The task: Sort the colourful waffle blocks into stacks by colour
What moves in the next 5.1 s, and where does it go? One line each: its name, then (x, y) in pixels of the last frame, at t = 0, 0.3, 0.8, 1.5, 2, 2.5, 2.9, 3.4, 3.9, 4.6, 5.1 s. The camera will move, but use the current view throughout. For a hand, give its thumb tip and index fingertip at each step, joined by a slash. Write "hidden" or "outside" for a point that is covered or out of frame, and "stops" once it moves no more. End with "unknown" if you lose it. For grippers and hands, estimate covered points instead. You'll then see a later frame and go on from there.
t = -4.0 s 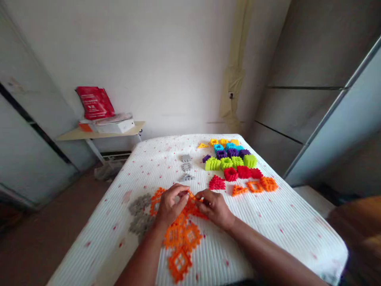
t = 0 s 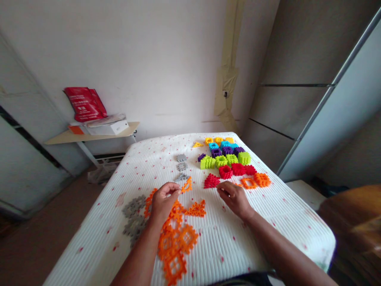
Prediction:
orange triangular waffle block: (186, 185) (188, 185) (188, 189) (233, 185) (232, 186) (233, 187) (231, 189) (231, 188) (230, 187) (231, 186) (232, 185)
orange triangular waffle block: (198, 209) (198, 209) (198, 209) (198, 209) (198, 209) (198, 209) (198, 209) (198, 209) (198, 209) (191, 195) (181, 184)
left hand: (179, 191)/(179, 190) (180, 192)/(180, 191) (187, 197)/(187, 195) (181, 194)/(182, 194) (181, 194)/(182, 194) (181, 195)/(182, 195) (181, 194)/(182, 194) (181, 194)/(182, 195) (178, 195)/(180, 194) (186, 199)/(189, 201) (182, 192)/(180, 181)
right hand: (220, 189)/(217, 191) (199, 189)/(198, 188) (193, 189)/(191, 186) (236, 180)/(231, 180) (235, 183)/(230, 183) (238, 193)/(228, 182) (232, 193)/(226, 184) (233, 191)/(228, 186) (230, 190)/(228, 182) (219, 193)/(218, 193) (207, 197)/(205, 197)

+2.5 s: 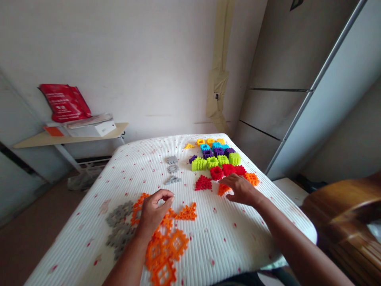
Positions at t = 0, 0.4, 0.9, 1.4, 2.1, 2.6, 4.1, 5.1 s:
orange triangular waffle block: (188, 212) (188, 212) (188, 212) (188, 212) (182, 198) (170, 188) (184, 197) (223, 185)
left hand: (171, 199)/(172, 199) (170, 198)/(171, 198) (170, 198)/(171, 199) (167, 199)/(170, 199) (176, 203)/(179, 205) (172, 196)/(170, 184) (181, 199)/(175, 203) (181, 201)/(180, 202)
right hand: (229, 194)/(219, 184) (223, 194)/(217, 186) (223, 193)/(219, 187) (221, 191)/(219, 183) (210, 195)/(208, 195) (198, 200)/(196, 199) (188, 202)/(183, 193) (228, 187)/(225, 185)

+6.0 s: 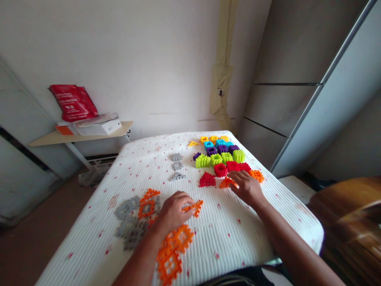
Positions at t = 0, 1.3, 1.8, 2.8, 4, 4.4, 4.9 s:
orange triangular waffle block: (195, 207) (191, 200) (227, 182) (225, 183) hidden (226, 183) (226, 183)
orange triangular waffle block: hidden hidden hidden (171, 208) (170, 197) (184, 211) (186, 202)
left hand: (190, 210)/(193, 207) (188, 199)/(187, 182) (185, 197)/(185, 183) (169, 193)/(172, 192) (170, 195)/(171, 183) (184, 207)/(183, 192) (183, 203)/(183, 190)
right hand: (232, 182)/(228, 177) (198, 203)/(194, 199) (231, 180)/(229, 177) (232, 182)/(230, 177) (216, 193)/(211, 191) (195, 208)/(187, 202) (198, 202)/(194, 201)

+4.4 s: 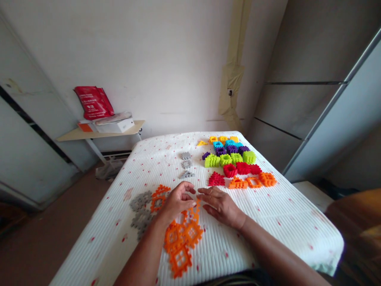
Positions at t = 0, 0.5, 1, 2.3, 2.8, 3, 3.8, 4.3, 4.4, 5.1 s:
orange triangular waffle block: (195, 207) (197, 199) (204, 193) (236, 183) stops
orange triangular waffle block: hidden hidden hidden (184, 205) (186, 205) (186, 205) (189, 199) (191, 199) (191, 200) (192, 202)
left hand: (195, 204)/(193, 189) (194, 200)/(194, 187) (195, 197)/(193, 186) (182, 192)/(183, 189) (182, 203)/(187, 202) (180, 203)/(185, 203) (183, 199)/(185, 195) (192, 197)/(191, 193) stops
right hand: (205, 206)/(197, 199) (209, 200)/(204, 198) (215, 195)/(213, 195) (245, 182)/(244, 181) (241, 186)/(237, 184) (240, 186)/(236, 185) (201, 201)/(196, 201) stops

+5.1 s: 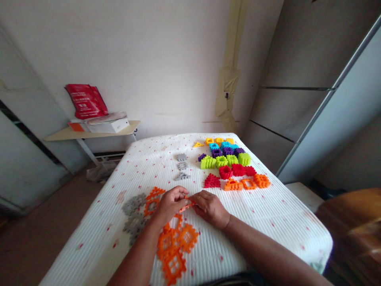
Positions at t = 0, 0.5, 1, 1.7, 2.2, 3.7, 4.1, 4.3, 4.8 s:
orange triangular waffle block: (187, 205) (208, 186) (230, 184) stops
orange square block with round hole: (174, 222) (174, 222) (174, 222) (174, 222) (174, 222) (190, 197) (191, 197) (192, 196) (244, 177)
left hand: (187, 201)/(187, 195) (182, 194)/(182, 191) (181, 194)/(182, 193) (181, 195)/(182, 193) (175, 201)/(175, 202) (187, 194)/(185, 203) (187, 199)/(186, 207) (187, 200)/(186, 207) (189, 212)/(189, 214)
right hand: (194, 205)/(189, 202) (217, 188)/(213, 188) (239, 183)/(236, 182) (240, 183)/(237, 185) (243, 184)/(239, 182) (194, 212)/(195, 194) (191, 208)/(192, 189) (191, 206)/(191, 187) (242, 184)/(236, 172)

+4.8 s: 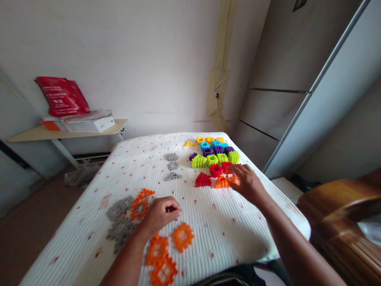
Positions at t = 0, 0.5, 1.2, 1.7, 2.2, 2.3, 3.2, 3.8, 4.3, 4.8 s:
orange square block with round hole: (233, 175) (245, 176) (247, 176) (250, 176) (250, 176) (250, 176) (250, 176) (250, 176) (250, 176) hidden
orange square block with window grid: (183, 237) (186, 235) (184, 229) (176, 192) (175, 197) (176, 198) (175, 201) (176, 202) (215, 177) (252, 174)
left hand: (180, 212)/(179, 214) (180, 239)/(188, 223) (179, 228)/(181, 221) (170, 196)/(165, 197) (173, 198)/(169, 187) (173, 199)/(170, 187) (173, 200)/(173, 190) (174, 199)/(173, 191) (167, 194)/(166, 187) (169, 193)/(167, 189)
right hand: (231, 181)/(226, 170) (244, 185)/(238, 179) (241, 187)/(235, 179) (204, 186)/(203, 186) (184, 203)/(177, 187) (184, 204)/(175, 190) (180, 209)/(175, 194) (180, 209)/(175, 194) (215, 186)/(213, 172) (253, 178)/(249, 171)

